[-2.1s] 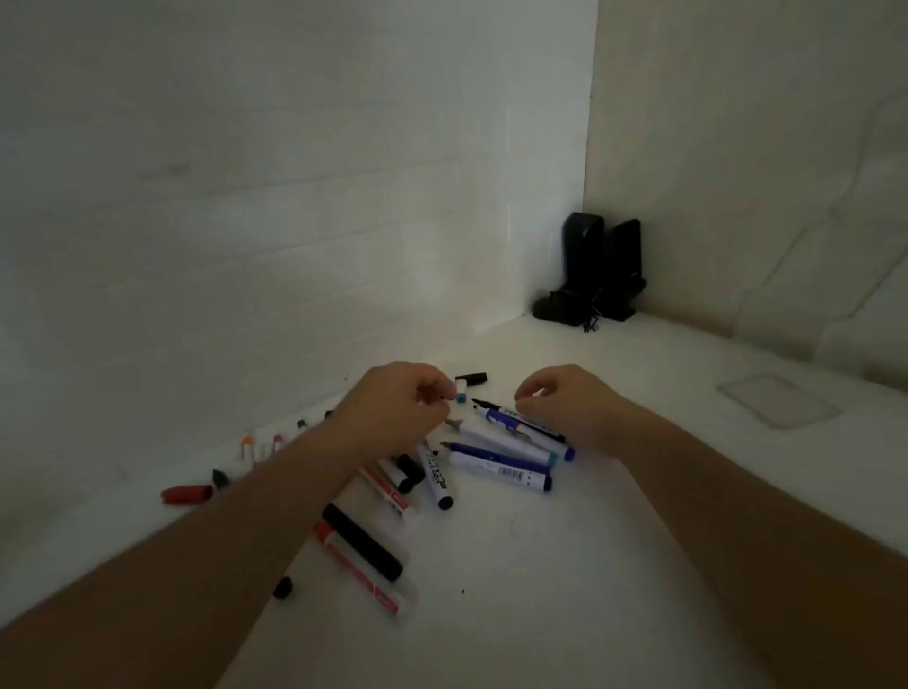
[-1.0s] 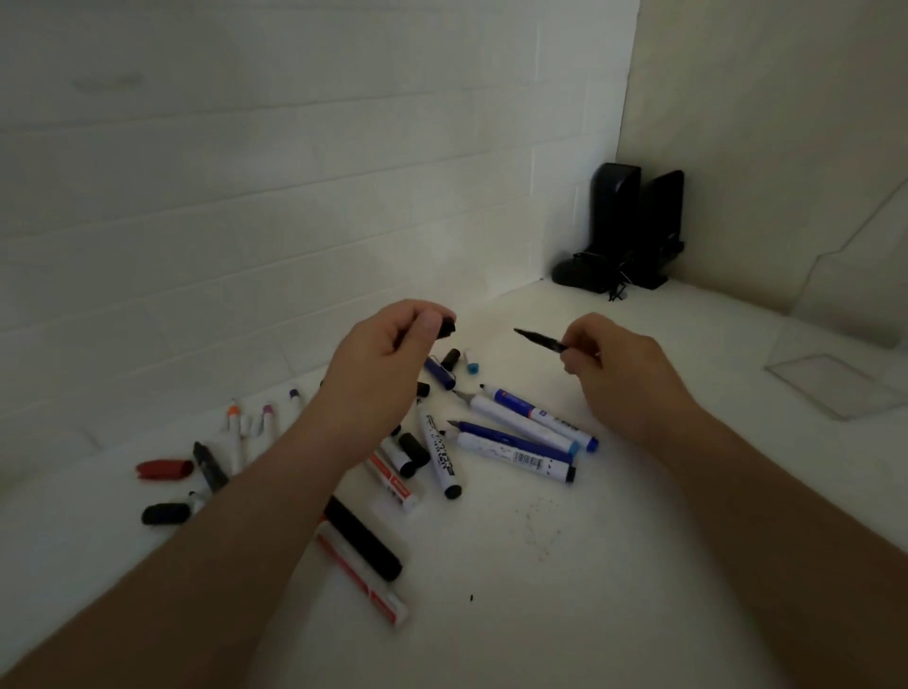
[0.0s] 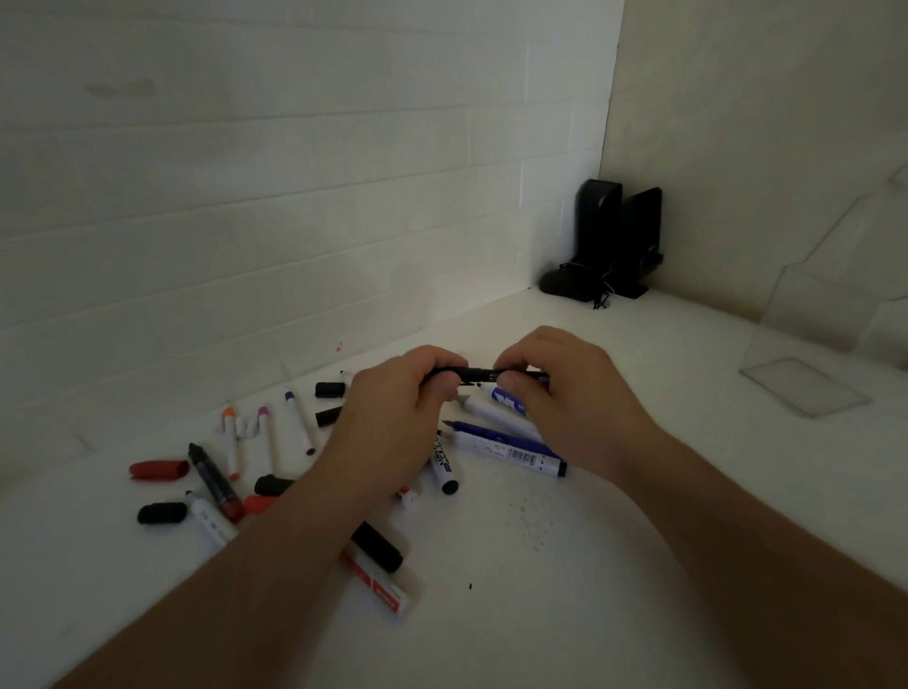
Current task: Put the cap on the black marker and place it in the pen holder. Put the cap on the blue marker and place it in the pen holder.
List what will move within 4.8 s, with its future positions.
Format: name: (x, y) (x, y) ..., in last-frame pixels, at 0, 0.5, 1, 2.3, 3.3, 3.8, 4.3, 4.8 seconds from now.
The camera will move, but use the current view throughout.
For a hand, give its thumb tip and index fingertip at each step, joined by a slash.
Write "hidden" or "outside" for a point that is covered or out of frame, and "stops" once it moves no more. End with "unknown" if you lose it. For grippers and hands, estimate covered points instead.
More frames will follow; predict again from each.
thin black marker: (505, 376) (516, 374) (674, 319) (709, 365) (693, 364) stops
slim black marker cap: (454, 375) (468, 374) (622, 323) (710, 314) (670, 328) stops
white marker with light blue end: (492, 412) (492, 412) (492, 412) (492, 412) (492, 412) (492, 412) (490, 405) (525, 362)
white cap with light blue tip: (466, 366) (466, 366) (466, 366) (466, 366) (466, 366) (466, 366) (462, 363) (433, 313)
left hand: (445, 371)/(467, 361) (467, 372)/(487, 362) (605, 334)/(626, 309) (693, 439)/(670, 344) (484, 329)/(513, 320) (447, 341)/(454, 344) (447, 359)/(475, 361) (423, 319)/(444, 302)
right hand: (503, 371)/(492, 374) (511, 372)/(490, 369) (663, 319)/(637, 317) (719, 334)/(693, 300) (530, 337)/(514, 317) (520, 394)/(517, 382) (498, 405)/(507, 418) (539, 362)/(539, 368)

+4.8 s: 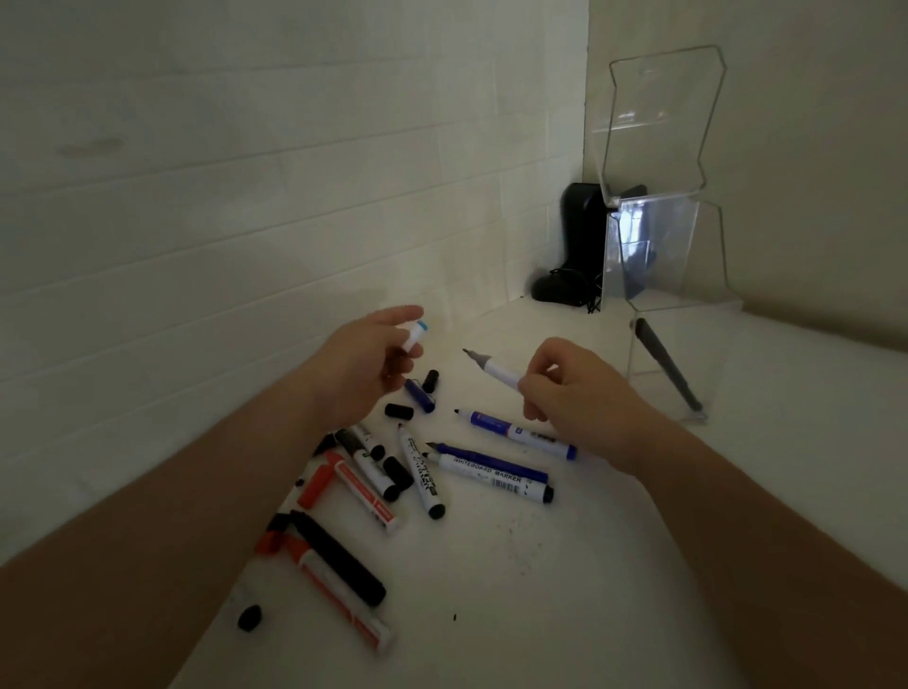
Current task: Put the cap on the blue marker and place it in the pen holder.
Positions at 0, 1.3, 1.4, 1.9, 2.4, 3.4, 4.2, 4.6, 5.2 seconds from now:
white marker with light blue end: (511, 376) (489, 393) (491, 391) (519, 383) (681, 213) (649, 362) stops
white cap with light blue tip: (414, 334) (445, 387) (446, 385) (480, 373) (709, 139) (636, 293) stops
blue and white Expo marker: (519, 433) (519, 433) (519, 433) (519, 433) (519, 433) (519, 433) (502, 415) (500, 401) (481, 389)
dark Expo marker cap: (430, 381) (430, 381) (430, 381) (430, 381) (430, 381) (430, 381) (424, 369) (421, 362) (387, 369)
left hand: (405, 341)/(425, 322) (432, 372)/(429, 381) (433, 370)/(430, 379) (453, 361)/(451, 362) (549, 468)/(584, 439) (529, 456)/(554, 444) (440, 370)/(440, 356) (418, 344)/(429, 340) (383, 360)/(396, 356)
right hand: (522, 376)/(522, 382) (484, 395)/(480, 385) (482, 393)/(477, 388) (477, 380)/(474, 366) (686, 182)/(686, 153) (683, 279)/(656, 242) (497, 406)/(503, 406) (499, 395)/(500, 392) (478, 385)/(472, 378)

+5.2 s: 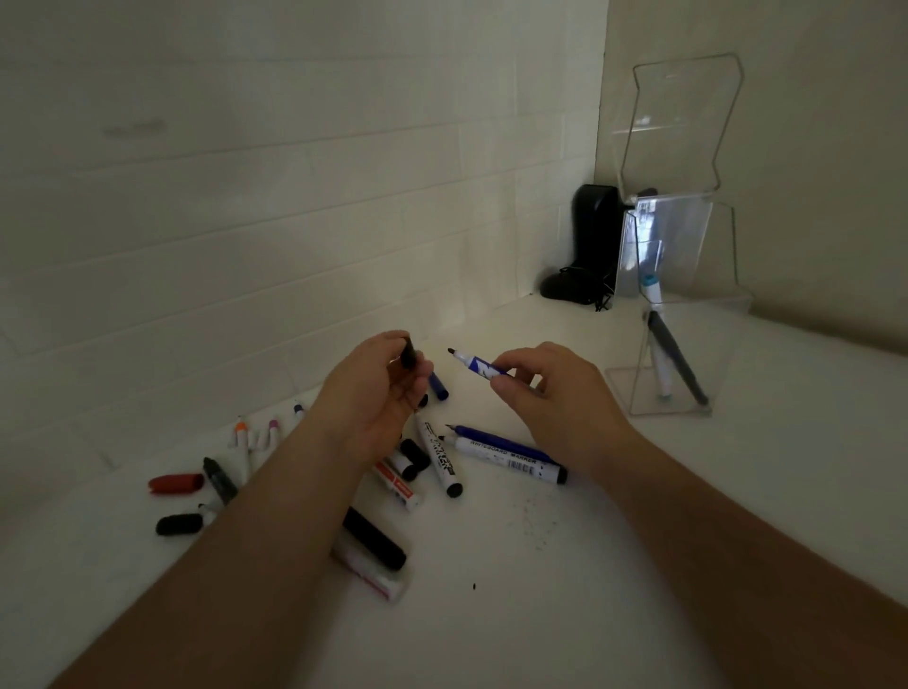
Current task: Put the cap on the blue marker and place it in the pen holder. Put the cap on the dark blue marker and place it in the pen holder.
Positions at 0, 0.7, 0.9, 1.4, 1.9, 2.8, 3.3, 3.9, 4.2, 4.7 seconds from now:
blue and white Expo marker: (499, 375) (506, 370) (509, 374) (507, 370) (523, 368) (690, 303) (688, 356) stops
dark Expo marker cap: (407, 354) (438, 349) (445, 356) (463, 366) (493, 360) (688, 231) (668, 304) stops
thin dark blue marker: (504, 445) (504, 445) (504, 445) (504, 445) (504, 445) (504, 445) (504, 445) (504, 445) (504, 445) (509, 409)
left hand: (404, 345)/(416, 342) (423, 351)/(425, 339) (434, 353)/(432, 344) (450, 354)/(450, 359) (487, 348)/(482, 341) (572, 432)/(607, 405) (559, 428)/(589, 412) (367, 377)/(407, 356) (377, 367)/(414, 355) (425, 383)/(454, 382)
right hand: (496, 371)/(490, 365) (501, 368)/(495, 352) (499, 371)/(492, 357) (498, 372)/(496, 352) (496, 364)/(491, 356) (683, 252)/(695, 200) (721, 278)/(663, 283) (486, 423)/(484, 415) (486, 422)/(494, 416) (495, 412)/(500, 404)

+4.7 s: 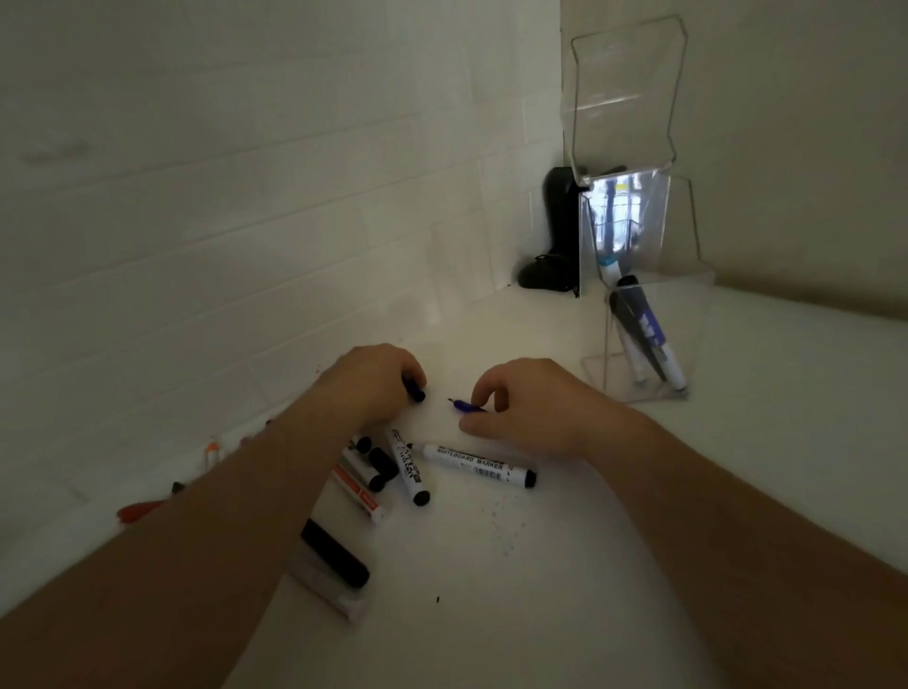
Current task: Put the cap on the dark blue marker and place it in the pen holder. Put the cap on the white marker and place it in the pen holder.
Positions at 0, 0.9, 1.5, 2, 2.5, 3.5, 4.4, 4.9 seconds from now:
thin dark blue marker: (475, 409) (468, 386) (477, 396) (481, 394) (477, 390) (657, 330) (640, 325) (640, 325)
dark blue cap with clip: (413, 389) (394, 380) (444, 394) (449, 393) (438, 382) (640, 261) (630, 291) (630, 291)
white marker with barcode: (478, 465) (478, 465) (478, 465) (478, 465) (478, 465) (478, 465) (464, 466) (476, 393)
black marker cap: (367, 408) (367, 408) (367, 408) (367, 408) (367, 408) (367, 408) (367, 408) (371, 389)
left hand: (395, 387)/(426, 384) (381, 381)/(411, 373) (418, 378)/(441, 386) (426, 383)/(449, 391) (426, 380)/(432, 356) (511, 432)/(536, 414) (326, 405)/(362, 366) (372, 388)/(388, 379)
right hand: (461, 413)/(469, 404) (463, 388)/(460, 385) (452, 401)/(444, 386) (455, 399)/(448, 386) (457, 388)/(446, 375) (658, 250)/(635, 238) (451, 466)/(465, 443) (467, 390)/(480, 398)

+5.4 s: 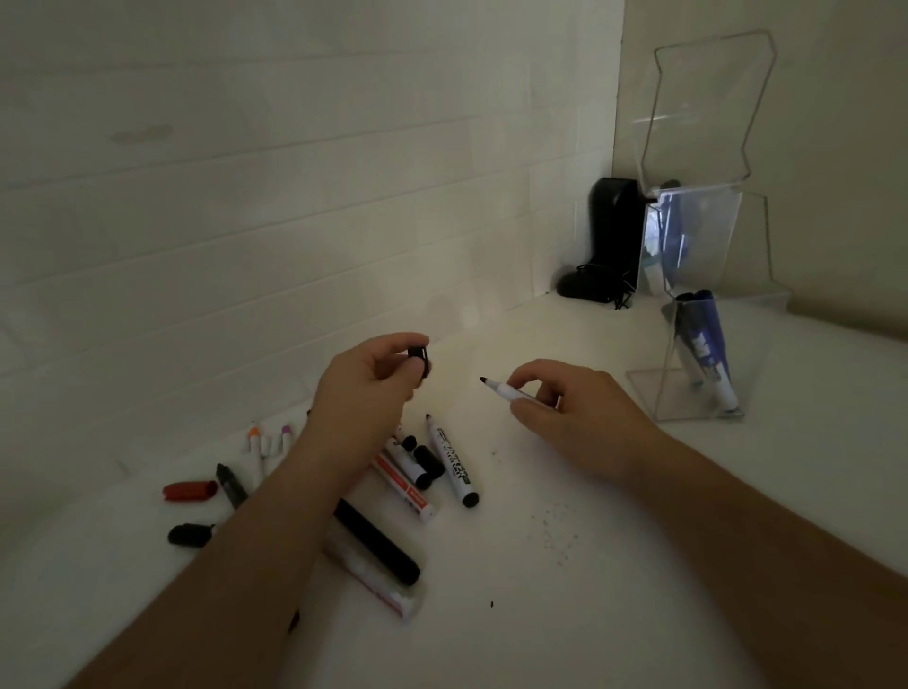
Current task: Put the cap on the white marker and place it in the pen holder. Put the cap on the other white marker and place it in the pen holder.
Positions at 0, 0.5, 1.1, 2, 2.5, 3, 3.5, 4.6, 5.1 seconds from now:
white marker with barcode: (525, 399) (501, 397) (510, 391) (523, 396) (553, 327) (735, 303) (722, 363) stops
black marker cap: (418, 361) (433, 369) (459, 395) (469, 403) (514, 315) (730, 238) hidden (709, 310) (709, 310)
white marker with black lettering: (453, 462) (453, 462) (453, 462) (453, 462) (453, 462) (453, 462) (453, 462) (494, 434) (497, 384)
black marker cap: (428, 462) (428, 462) (428, 462) (428, 462) hidden hidden hidden (445, 450) (412, 368)
left hand: (411, 364)/(425, 342) (424, 367)/(435, 350) (465, 398)/(470, 383) (474, 413)/(466, 397) (484, 372)/(491, 314) (634, 434)/(654, 413) (551, 401)/(565, 392) (441, 437)/(462, 421) (402, 376)/(437, 345)
right hand: (508, 388)/(510, 390) (493, 399)/(482, 379) (499, 391)/(495, 381) (505, 398)/(506, 382) (533, 324)/(521, 321) (732, 258)/(732, 237) (727, 282)/(706, 243) (488, 420)/(523, 442) (510, 371)/(520, 398)

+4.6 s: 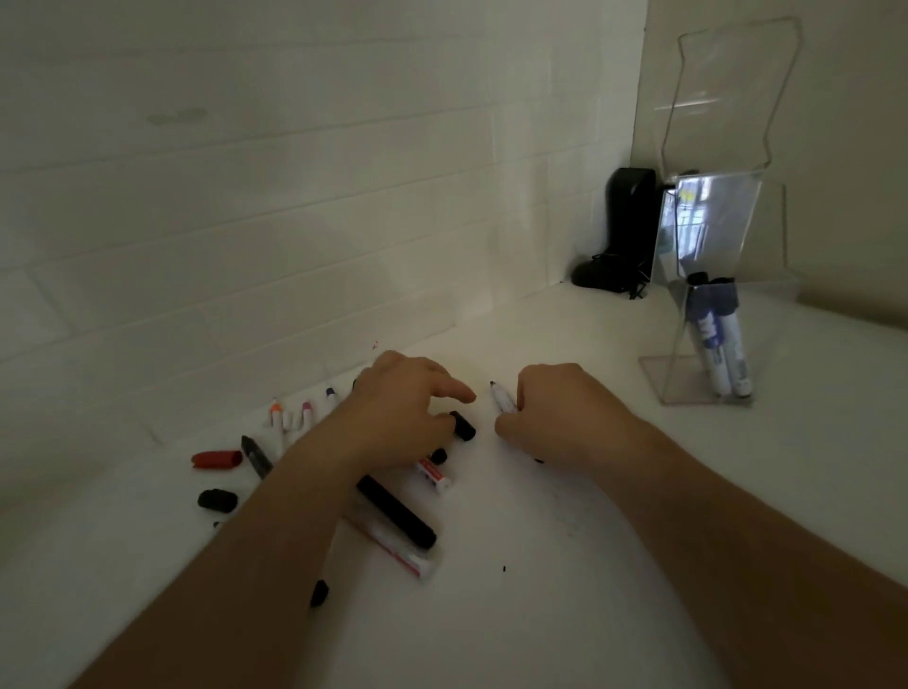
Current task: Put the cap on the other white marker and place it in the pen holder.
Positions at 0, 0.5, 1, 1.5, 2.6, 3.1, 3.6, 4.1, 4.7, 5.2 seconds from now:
white marker with black lettering: (511, 409) (515, 360) (507, 364) (503, 365) (506, 373) (493, 373) (625, 276) (778, 300) (749, 329) (730, 350)
black marker cap: (461, 426) (432, 345) (426, 347) (425, 354) (454, 368) (450, 361) (583, 256) (765, 226) (742, 262) (725, 288)
left hand: (457, 415)/(477, 401) (420, 355)/(456, 325) (426, 357)/(435, 340) (419, 360)/(429, 342) (445, 365)/(462, 352) (440, 358)/(462, 354) (534, 288)/(557, 240) (695, 404)/(715, 352) (537, 351)/(560, 334) (334, 379)/(356, 361)
right hand: (502, 400)/(536, 421) (526, 352)/(534, 380) (522, 359)/(528, 383) (497, 366)/(501, 364) (488, 378)/(486, 362) (480, 364)/(479, 371) (607, 268)/(582, 263) (756, 245)/(747, 185) (651, 300)/(626, 250) (454, 401)/(404, 395)

